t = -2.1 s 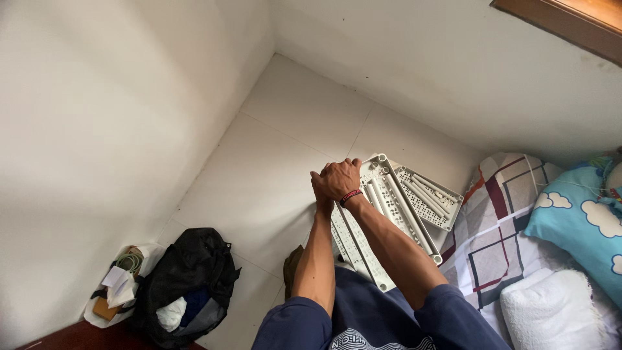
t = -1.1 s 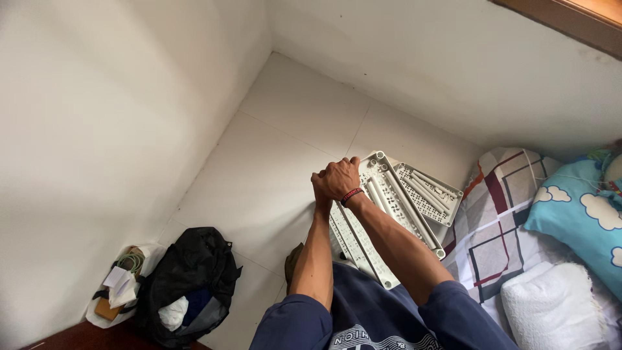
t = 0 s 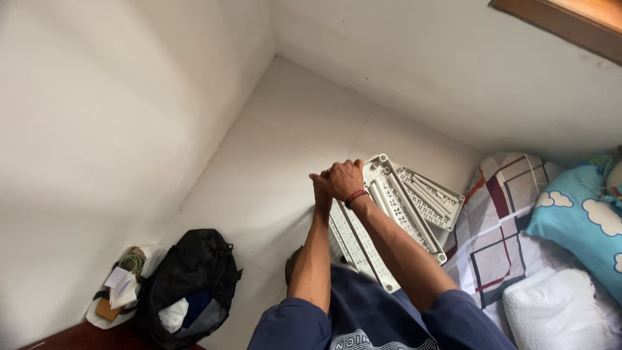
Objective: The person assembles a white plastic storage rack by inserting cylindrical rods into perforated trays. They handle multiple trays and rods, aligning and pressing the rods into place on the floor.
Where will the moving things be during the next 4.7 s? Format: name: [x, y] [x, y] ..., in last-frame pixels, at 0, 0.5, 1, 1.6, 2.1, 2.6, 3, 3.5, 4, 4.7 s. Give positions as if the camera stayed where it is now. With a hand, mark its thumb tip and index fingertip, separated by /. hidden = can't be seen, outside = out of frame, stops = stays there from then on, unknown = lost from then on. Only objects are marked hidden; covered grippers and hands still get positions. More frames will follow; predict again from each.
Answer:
white perforated tray with loose rods: [384, 224] [384, 220] [381, 221] [376, 224] [383, 227] [383, 234] [386, 231] [381, 237] stops
left hand: [332, 169]/[335, 172] [329, 169]/[336, 171] [327, 173]/[338, 175] [332, 170]/[334, 189] [334, 182]/[334, 195] [338, 170]/[345, 172] [351, 173]/[356, 180] [349, 173]/[356, 187] [345, 170]/[353, 188] [349, 167]/[358, 187]
right hand: [310, 177]/[330, 183] [315, 172]/[330, 173] [315, 177]/[331, 183] [361, 154]/[376, 148] [362, 162]/[372, 169] [349, 170]/[357, 180] [349, 173]/[360, 181] [343, 181]/[347, 197] stops

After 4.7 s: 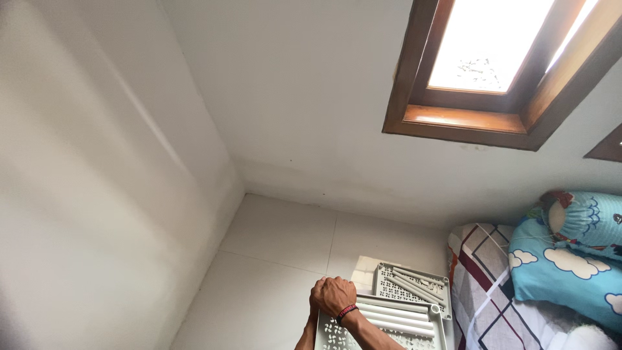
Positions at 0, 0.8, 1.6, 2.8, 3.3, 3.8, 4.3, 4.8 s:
white perforated tray with loose rods: [379, 331] [384, 329] [382, 318] [381, 328] [375, 328] [361, 303] [356, 285] [376, 269]
left hand: [325, 265]/[340, 282] [321, 266]/[337, 285] [330, 276]/[338, 286] [315, 296]/[323, 295] [318, 298]/[324, 300] [302, 287]/[316, 290] [293, 274]/[306, 274] [314, 255]/[324, 257]
right hand: [320, 280]/[327, 297] [319, 274]/[334, 296] [318, 278]/[328, 287] [319, 279]/[331, 289] [303, 269]/[326, 290] [371, 247]/[378, 246] [415, 270]/[404, 275] [446, 288]/[428, 277]

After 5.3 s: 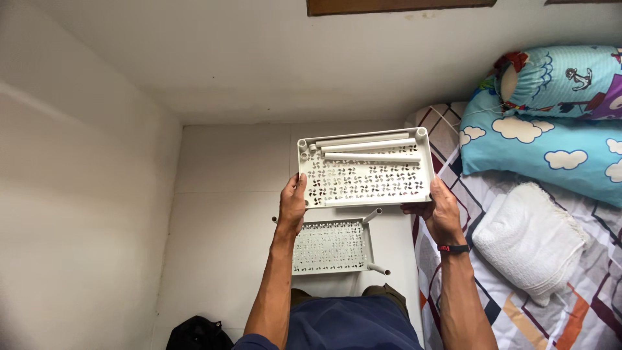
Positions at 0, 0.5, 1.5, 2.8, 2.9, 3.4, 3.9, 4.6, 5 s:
white perforated tray with loose rods: [365, 168] [361, 168] [378, 178] [391, 171] [387, 173] [367, 187] [365, 186] [365, 185] [370, 182]
white plastic rack with upright rods: [328, 246] [328, 246] [278, 247] stops
left hand: [302, 175]/[309, 171] [298, 178]/[308, 172] [312, 190]/[321, 184] [346, 181]/[344, 172] [345, 185]/[341, 175] [336, 196]/[333, 187] [335, 196]/[331, 184] [332, 197]/[329, 185] [349, 192]/[337, 180]
right hand: [436, 179]/[416, 175] [441, 187]/[408, 186] [330, 227]/[326, 229] [435, 188]/[436, 177] [427, 190]/[428, 179] [401, 201]/[403, 192] [398, 201]/[399, 191] [398, 200]/[402, 188] [397, 198]/[406, 189]

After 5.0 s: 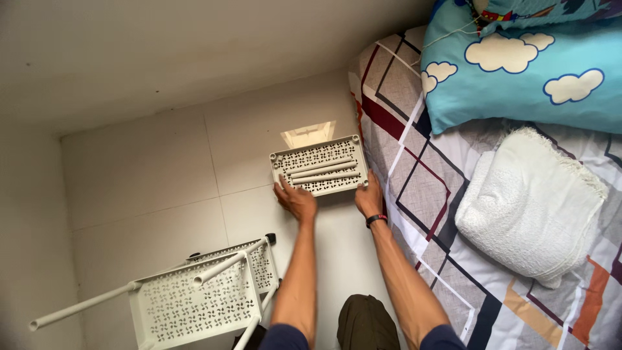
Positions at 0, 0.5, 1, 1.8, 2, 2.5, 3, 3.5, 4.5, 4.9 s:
white plastic rack with upright rods: [196, 301] [196, 301] [189, 306] outside outside outside outside outside stops
left hand: [297, 187]/[276, 175] [334, 264]/[334, 237] outside/[236, 343] outside outside outside outside outside stops
right hand: [360, 180]/[370, 165] [329, 215]/[327, 202] [260, 287]/[261, 269] outside/[275, 342] outside outside outside outside outside outside

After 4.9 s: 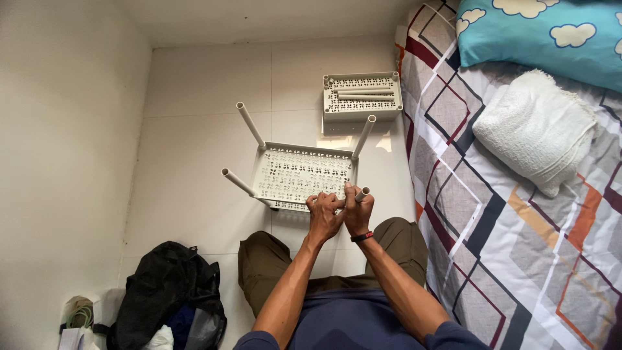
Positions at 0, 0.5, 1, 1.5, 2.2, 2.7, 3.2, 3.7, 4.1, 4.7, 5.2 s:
white plastic rod: [357, 198] [358, 198] [359, 197] [358, 196] [357, 190] [356, 191] [355, 163] [299, 185] [302, 193] [301, 197] [290, 200]
left hand: [349, 210]/[346, 208] [350, 208]/[348, 206] [351, 209]/[347, 208] [350, 208]/[347, 205] [346, 204]/[344, 203] [346, 204]/[344, 200] [351, 206]/[344, 198] [301, 196]/[296, 187] [294, 194]/[295, 188] [306, 195]/[304, 193] [326, 176]/[323, 173]
right hand: [347, 186]/[347, 203] [346, 191]/[350, 206] [343, 192]/[354, 206] [342, 190]/[350, 205] [339, 184]/[345, 200] [340, 184]/[348, 199] [341, 168]/[346, 177] [317, 187]/[314, 181] [318, 193]/[312, 189] [321, 193]/[310, 188] [355, 157]/[360, 147]

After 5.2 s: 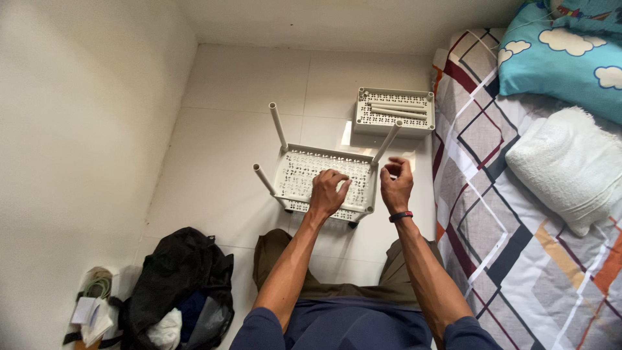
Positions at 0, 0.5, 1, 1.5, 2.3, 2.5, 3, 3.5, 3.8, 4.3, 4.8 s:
left hand: [350, 183]/[347, 180] [375, 165]/[375, 161] [372, 167]/[374, 167] [368, 166]/[374, 168] [367, 167]/[374, 168] [366, 167]/[373, 168] [368, 169]/[374, 172] [363, 174]/[374, 172] stops
right hand: [381, 168]/[387, 159] [377, 144]/[378, 149] [375, 141]/[374, 158] [376, 142]/[377, 159] [375, 142]/[374, 159] [376, 143]/[376, 161] [376, 145]/[375, 162] [377, 142]/[376, 162] [377, 146]/[375, 164] stops

